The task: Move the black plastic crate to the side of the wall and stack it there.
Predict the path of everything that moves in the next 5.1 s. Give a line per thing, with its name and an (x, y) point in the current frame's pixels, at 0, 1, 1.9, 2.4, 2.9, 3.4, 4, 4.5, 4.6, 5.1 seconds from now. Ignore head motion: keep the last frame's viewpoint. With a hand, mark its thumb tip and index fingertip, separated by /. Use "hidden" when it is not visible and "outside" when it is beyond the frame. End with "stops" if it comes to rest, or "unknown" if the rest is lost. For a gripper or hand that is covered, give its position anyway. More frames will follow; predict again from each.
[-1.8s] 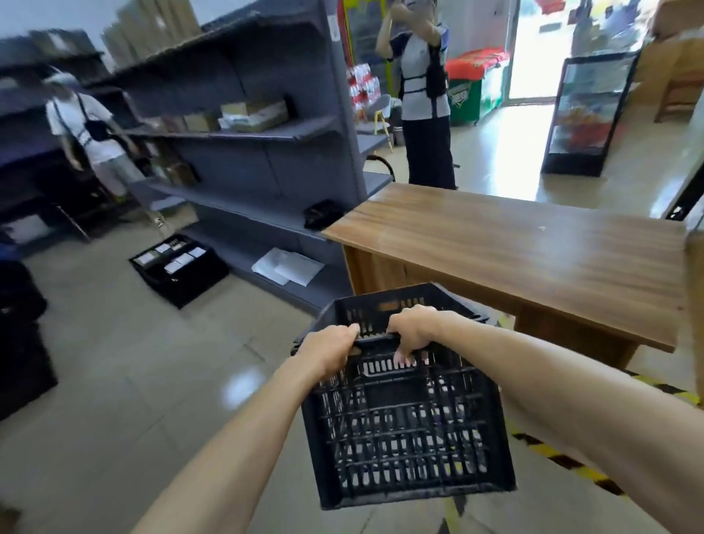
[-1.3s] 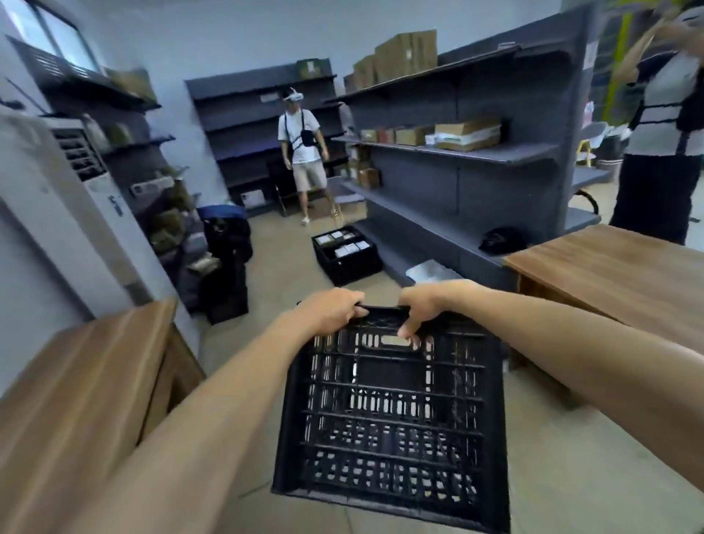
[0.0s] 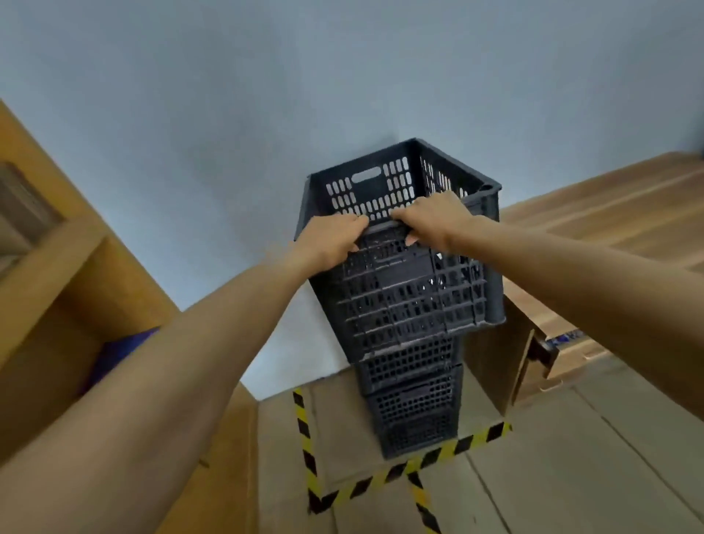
black plastic crate: (398, 251) (388, 235) (392, 228) (400, 225) (408, 229) (384, 234) stops
left hand: (355, 243)/(357, 236) (367, 241)/(370, 226) (354, 242)/(362, 229) (369, 245)/(364, 219) (395, 287)/(393, 241) (365, 331)/(344, 340) (359, 321)/(347, 320) stops
right hand: (407, 228)/(404, 222) (416, 226)/(414, 221) (400, 233)/(403, 220) (408, 232)/(406, 212) (440, 268)/(425, 227) (466, 314)/(469, 307) (440, 305)/(460, 306) (453, 304)/(465, 303) stops

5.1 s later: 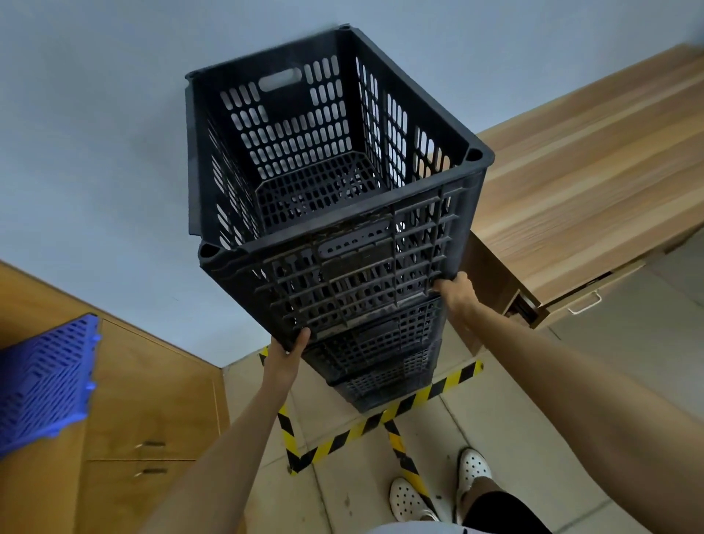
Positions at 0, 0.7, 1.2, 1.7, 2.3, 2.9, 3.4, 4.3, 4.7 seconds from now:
black plastic crate: (339, 198) (341, 198) (332, 195) (398, 186) (369, 181) (379, 178) (396, 186) (408, 200) (399, 232)
black plastic crate: (374, 341) (374, 341) (374, 341) (374, 341) (395, 327) (388, 329) (390, 333) (394, 331) (394, 343)
black plastic crate: (385, 372) (385, 372) (385, 372) (385, 372) (507, 352) (504, 349) (510, 360) (488, 400) (479, 446)
black plastic crate: (392, 393) (392, 393) (392, 393) (392, 393) (527, 373) (528, 371) (535, 385) (509, 435) (497, 488)
left hand: (307, 328)/(301, 326) (315, 356)/(299, 345) (401, 318)/(395, 309) (525, 132)/(505, 99) (476, 132)/(438, 134) (474, 132)/(449, 149) (479, 151)/(448, 152) (485, 200)/(464, 196) (449, 245)/(426, 227)
right hand: (433, 281)/(448, 281) (432, 284)/(449, 280) (480, 234)/(477, 208) (463, 123)/(433, 106) (447, 112)/(420, 102) (446, 130)/(427, 102) (455, 146)/(437, 110) (459, 183)/(460, 134) (439, 219)/(442, 159)

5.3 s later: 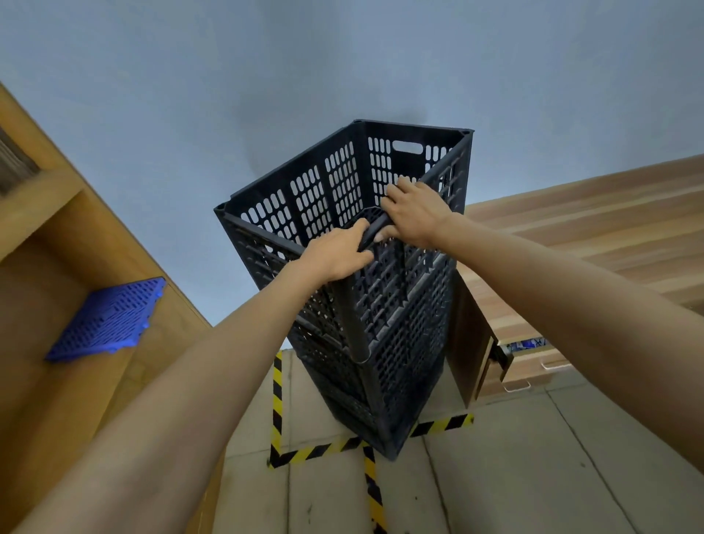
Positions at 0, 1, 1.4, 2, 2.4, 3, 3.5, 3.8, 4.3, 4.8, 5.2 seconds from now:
black plastic crate: (350, 237) (378, 221) (356, 212) (316, 208) (313, 212) (318, 203) (301, 198) (289, 194) (283, 193) (299, 184) (306, 183)
black plastic crate: (374, 347) (420, 311) (382, 306) (323, 299) (318, 300) (335, 286) (314, 283) (291, 278) (281, 275) (303, 260) (316, 263)
black plastic crate: (380, 388) (433, 346) (394, 338) (330, 329) (323, 334) (343, 316) (323, 309) (296, 303) (283, 300) (307, 285) (321, 287)
black plastic crate: (385, 421) (445, 371) (404, 358) (334, 349) (326, 356) (347, 335) (327, 325) (299, 318) (282, 315) (307, 300) (323, 303)
left hand: (372, 250)/(364, 235) (348, 246)/(339, 220) (310, 242)/(298, 219) (260, 236)/(250, 213) (276, 215)/(255, 221) (292, 229)/(278, 194) (253, 224)/(247, 195) (242, 214)/(240, 189) (242, 191)/(228, 201) (274, 184)/(255, 195) (274, 184)/(259, 191)
right hand: (375, 233)/(389, 197) (371, 219)/(392, 196) (332, 218)/(358, 202) (283, 214)/(313, 202) (300, 218)/(313, 193) (320, 203)/(343, 189) (288, 204)/(308, 195) (274, 197)/(294, 191) (275, 198)/(290, 187) (300, 185)/(315, 175) (302, 187)/(313, 174)

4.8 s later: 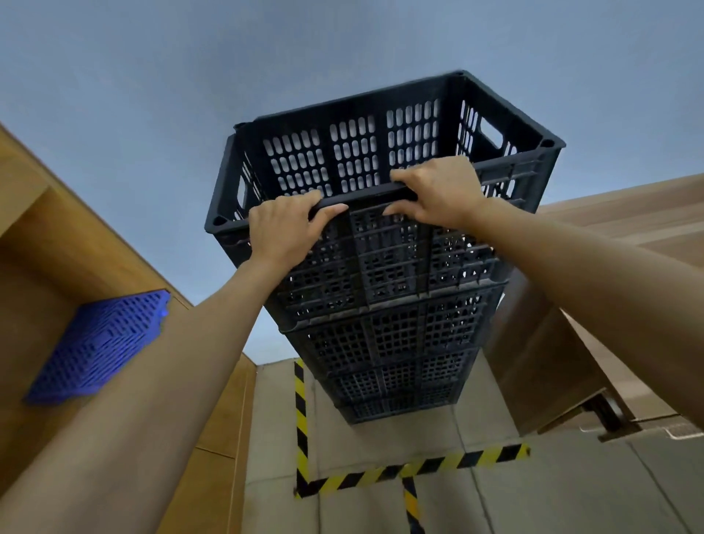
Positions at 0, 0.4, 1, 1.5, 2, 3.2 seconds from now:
black plastic crate: (380, 204) (389, 202) (399, 204) (391, 202) (392, 207) (389, 209)
black plastic crate: (391, 334) (408, 337) (423, 344) (408, 341) (407, 342) (408, 350)
black plastic crate: (398, 377) (420, 379) (437, 391) (420, 387) (416, 387) (420, 403)
black plastic crate: (401, 404) (425, 409) (446, 419) (426, 416) (420, 416) (429, 440)
left hand: (341, 205)/(307, 220) (341, 205)/(312, 213) (341, 213)/(313, 223) (339, 205)/(315, 215) (340, 214)/(314, 222) (338, 220)/(318, 197)
right hand: (381, 207)/(401, 187) (384, 209)/(397, 185) (388, 216)/(399, 183) (384, 211)/(401, 187) (387, 219)/(404, 197) (405, 227)/(400, 172)

